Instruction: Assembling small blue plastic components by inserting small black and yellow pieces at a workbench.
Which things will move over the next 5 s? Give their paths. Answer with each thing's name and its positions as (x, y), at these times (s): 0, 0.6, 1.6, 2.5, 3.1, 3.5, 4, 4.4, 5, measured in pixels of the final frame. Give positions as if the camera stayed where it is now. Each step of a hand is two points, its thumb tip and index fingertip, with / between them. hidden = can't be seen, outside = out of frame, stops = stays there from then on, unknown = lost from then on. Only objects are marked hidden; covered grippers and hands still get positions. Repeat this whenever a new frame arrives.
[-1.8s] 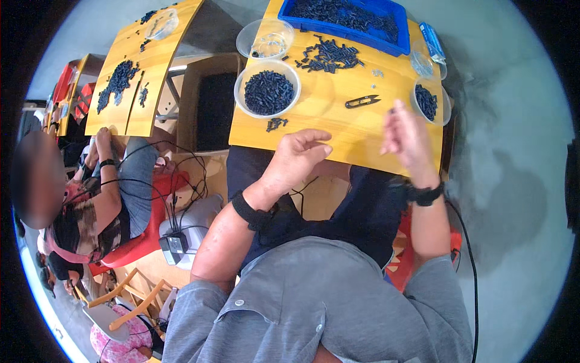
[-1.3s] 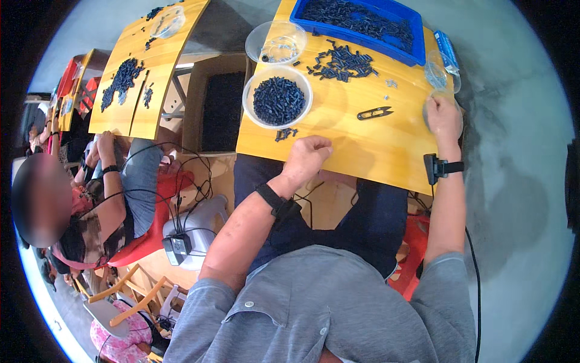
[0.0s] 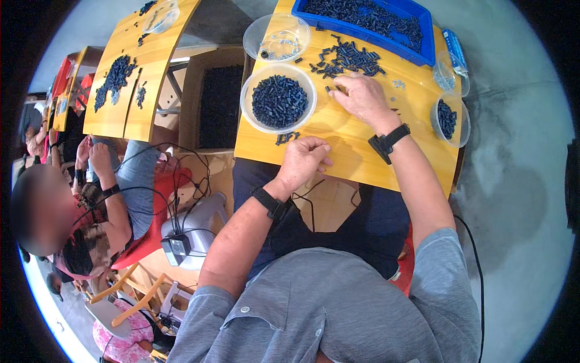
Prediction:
small dark blue plastic sleeve: (328, 89) hidden hidden (324, 141) (323, 140) (323, 140) (324, 140) (348, 143) (346, 157)
tiny silver metal insert: hidden hidden hidden hidden hidden hidden hidden (374, 121) (360, 172)
left hand: (328, 147)/(329, 149) (328, 147)/(328, 149) (339, 153)/(340, 156) (325, 145)/(325, 145) (325, 144)/(325, 143) (324, 144)/(324, 142) (323, 143)/(325, 143) (346, 155)/(351, 148) (344, 180)/(349, 169)
right hand: (335, 93)/(338, 85) (325, 92)/(328, 89) (346, 151)/(340, 152) (395, 95)/(396, 93) (397, 96)/(396, 92) (386, 87)/(386, 87) (384, 85)/(382, 87) (381, 122)/(377, 119) (370, 172)/(361, 170)

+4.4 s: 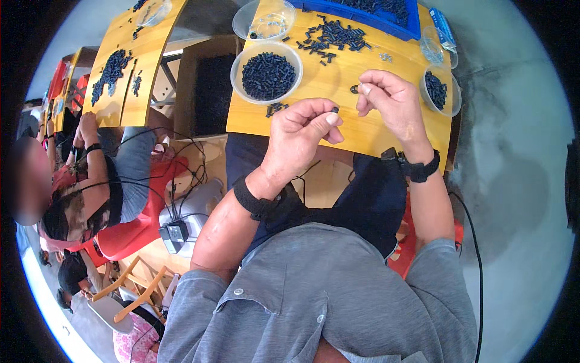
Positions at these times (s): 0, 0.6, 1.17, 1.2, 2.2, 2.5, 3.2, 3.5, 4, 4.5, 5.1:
small dark blue plastic sleeve: (335, 110) (333, 126) (334, 129) (334, 129) (332, 118) (330, 120) (325, 125) (322, 121) (327, 114) (331, 120) (331, 119)
tiny silver metal insert: (359, 85) (344, 125) (339, 130) (339, 129) (335, 120) hidden hidden hidden hidden hidden hidden
left hand: (332, 116)/(337, 110) (330, 135)/(334, 126) (330, 139)/(334, 129) (330, 139)/(334, 129) (330, 126)/(335, 120) (327, 132)/(332, 130) (323, 131)/(326, 130) (320, 127)/(323, 124) (322, 122)/(328, 116) (328, 128)/(334, 124) (327, 125)/(334, 119)
right hand: (366, 85)/(362, 84) (354, 123)/(345, 123) (351, 129)/(343, 129) (351, 129)/(342, 129) (345, 122)/(341, 120) (340, 134)/(334, 129) (324, 65)/(329, 66) (326, 65)/(330, 65) (350, 71)/(344, 71) (349, 110)/(343, 104) (340, 112)/(335, 107)

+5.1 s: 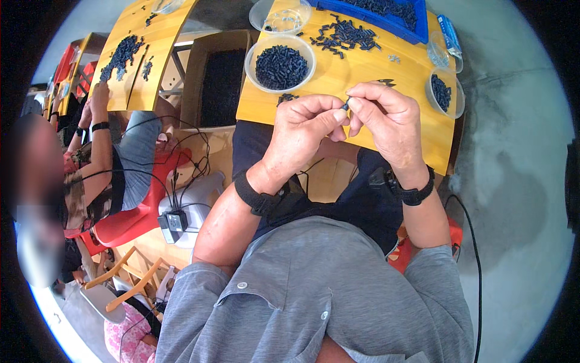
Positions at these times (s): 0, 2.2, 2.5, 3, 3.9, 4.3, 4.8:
small dark blue plastic sleeve: hidden hidden hidden hidden (342, 55) (349, 70) (352, 87)
left hand: (340, 114)/(347, 109) (350, 117)/(361, 114) (339, 122)/(350, 117) (337, 118)/(338, 111) (328, 114)/(330, 112) (335, 103)/(337, 99) (345, 98)/(348, 94)
right hand: (354, 101)/(349, 96) (353, 96)/(337, 123) (344, 103)/(317, 112) (435, 83)/(444, 97) (343, 58)/(346, 58) (354, 74)/(352, 72) (360, 87)/(353, 85)

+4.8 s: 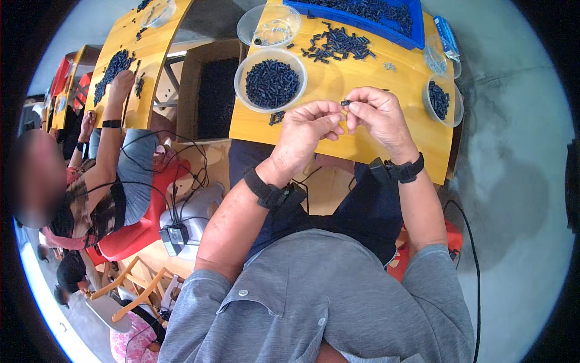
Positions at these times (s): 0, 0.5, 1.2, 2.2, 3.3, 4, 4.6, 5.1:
small dark blue plastic sleeve: (345, 103) (339, 114) (331, 128) (335, 119) (335, 128) (330, 130) (327, 131) (325, 132)
tiny silver metal insert: hidden hidden hidden (350, 104) (340, 130) hidden hidden hidden
left hand: (338, 116)/(341, 111) (334, 113)/(336, 105) (331, 131)/(333, 130) (333, 124)/(336, 121) (332, 133)/(338, 131) (337, 137)/(344, 135) (325, 135)/(328, 135) (324, 135)/(327, 135)
right hand: (353, 104)/(346, 102) (345, 113)/(335, 112) (373, 70)/(371, 70) (356, 104)/(354, 106) (346, 132)/(342, 128) (349, 141)/(346, 139) (330, 65)/(327, 64) (322, 61)/(319, 60)

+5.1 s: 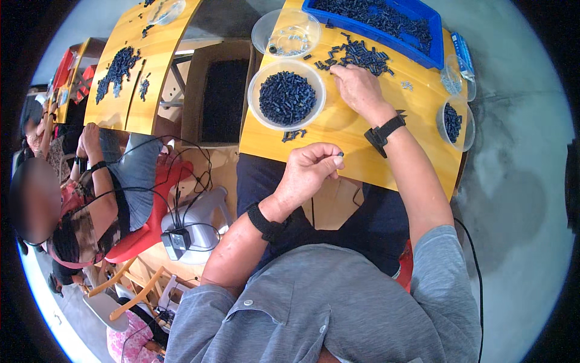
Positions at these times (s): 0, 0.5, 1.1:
right hand: (339, 76)/(336, 74) (338, 76)/(335, 73) (363, 84)/(359, 87)

